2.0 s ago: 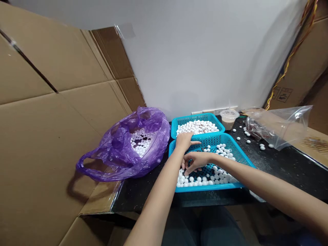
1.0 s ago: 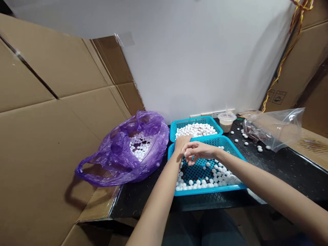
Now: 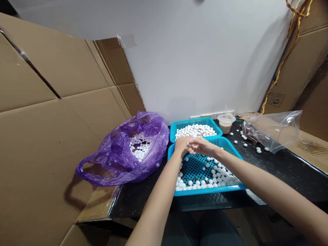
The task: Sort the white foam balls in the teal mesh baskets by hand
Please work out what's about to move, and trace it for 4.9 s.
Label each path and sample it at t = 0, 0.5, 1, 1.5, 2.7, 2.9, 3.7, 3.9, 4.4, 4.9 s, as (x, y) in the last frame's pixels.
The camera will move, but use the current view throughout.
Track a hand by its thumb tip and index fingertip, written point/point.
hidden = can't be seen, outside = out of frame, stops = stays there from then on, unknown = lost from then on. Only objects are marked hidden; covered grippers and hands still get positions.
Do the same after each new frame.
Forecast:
left hand: (191, 142)/(190, 145) (192, 142)/(191, 144) (191, 142)/(191, 144) (193, 141)/(191, 145) (192, 143)/(190, 142) (192, 143)/(191, 141) (195, 144)/(191, 142) (197, 144)/(191, 142) (200, 145)/(192, 142) (200, 147)/(192, 142)
right hand: (189, 142)/(187, 146) (190, 143)/(187, 146) (190, 143)/(187, 145) (191, 135)/(189, 140) (189, 144)/(187, 142) (188, 163)/(186, 163) (188, 170)/(187, 167) (190, 173)/(187, 172) (190, 172)/(186, 174) (191, 180)/(190, 181)

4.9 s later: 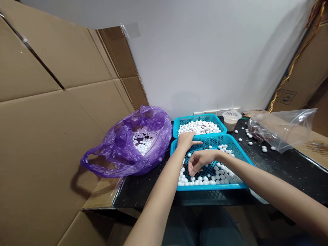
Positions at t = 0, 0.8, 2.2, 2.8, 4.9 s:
left hand: (202, 143)/(194, 137) (203, 143)/(194, 138) (203, 143)/(195, 138) (203, 143)/(194, 137) (195, 137)/(193, 138)
right hand: (193, 175)/(192, 176) (195, 179)/(193, 178) (190, 179)/(189, 180) (193, 184)/(189, 182) (194, 161)/(186, 157)

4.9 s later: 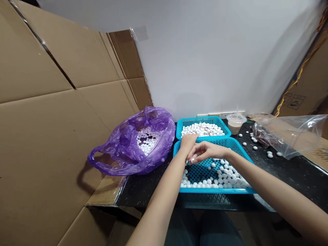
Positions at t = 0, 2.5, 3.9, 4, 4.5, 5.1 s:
white foam ball: (192, 160) (192, 151) (206, 126) (209, 124) hidden hidden
right hand: (198, 163)/(189, 159) (196, 153)/(194, 146) (206, 129)/(206, 125) (209, 127)/(209, 124) (204, 132)/(204, 130) (190, 165)/(188, 164)

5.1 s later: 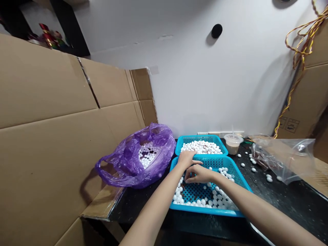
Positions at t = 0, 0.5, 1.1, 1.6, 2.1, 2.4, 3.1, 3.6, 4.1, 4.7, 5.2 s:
large teal mesh basket: (209, 184) (212, 184) (215, 186) (217, 186) (217, 186) (217, 186) (217, 187) stops
left hand: (199, 161)/(195, 158) (203, 161)/(196, 158) (202, 160)/(196, 158) (203, 161)/(197, 158) (206, 163)/(198, 157) stops
right hand: (187, 182)/(186, 182) (186, 182)/(186, 182) (186, 189)/(187, 187) (186, 189)/(185, 190) (185, 185)/(187, 186) (185, 185)/(185, 184) (187, 184)/(188, 184) (187, 187)/(189, 188) (186, 188)/(190, 188) (186, 189)/(189, 190) (184, 190)/(190, 190)

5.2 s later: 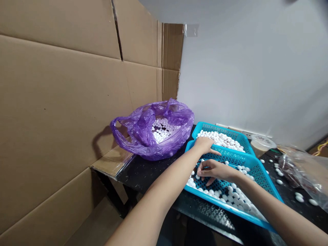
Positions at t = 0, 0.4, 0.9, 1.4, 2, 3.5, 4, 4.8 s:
large teal mesh basket: (230, 182) (230, 182) (230, 182) (224, 179) (220, 177) (225, 178) stops
left hand: (222, 155)/(211, 147) (221, 154)/(210, 147) (222, 155)/(211, 147) (220, 154)/(208, 146) (213, 148)/(208, 148) (221, 153)/(209, 146) stops
right hand: (197, 174)/(200, 176) (198, 175)/(200, 174) (198, 177)/(201, 171) (198, 176)/(196, 174) (211, 143)/(209, 144) (199, 169)/(199, 169) stops

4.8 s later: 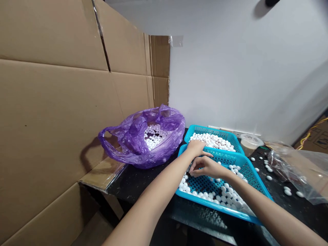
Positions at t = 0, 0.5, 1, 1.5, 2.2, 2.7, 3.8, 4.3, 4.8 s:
left hand: (214, 156)/(203, 149) (214, 156)/(203, 149) (214, 157)/(203, 149) (215, 156)/(203, 149) (214, 156)/(204, 150) (215, 157)/(204, 150) (209, 153)/(203, 148) (206, 153)/(203, 149) (205, 153)/(202, 149)
right hand: (192, 174)/(191, 173) (194, 172)/(191, 173) (194, 182)/(192, 182) (192, 188)/(190, 187) (192, 190)/(190, 189) (191, 190)/(190, 188) (195, 168)/(194, 168) (196, 168)/(191, 166) (195, 167)/(189, 165)

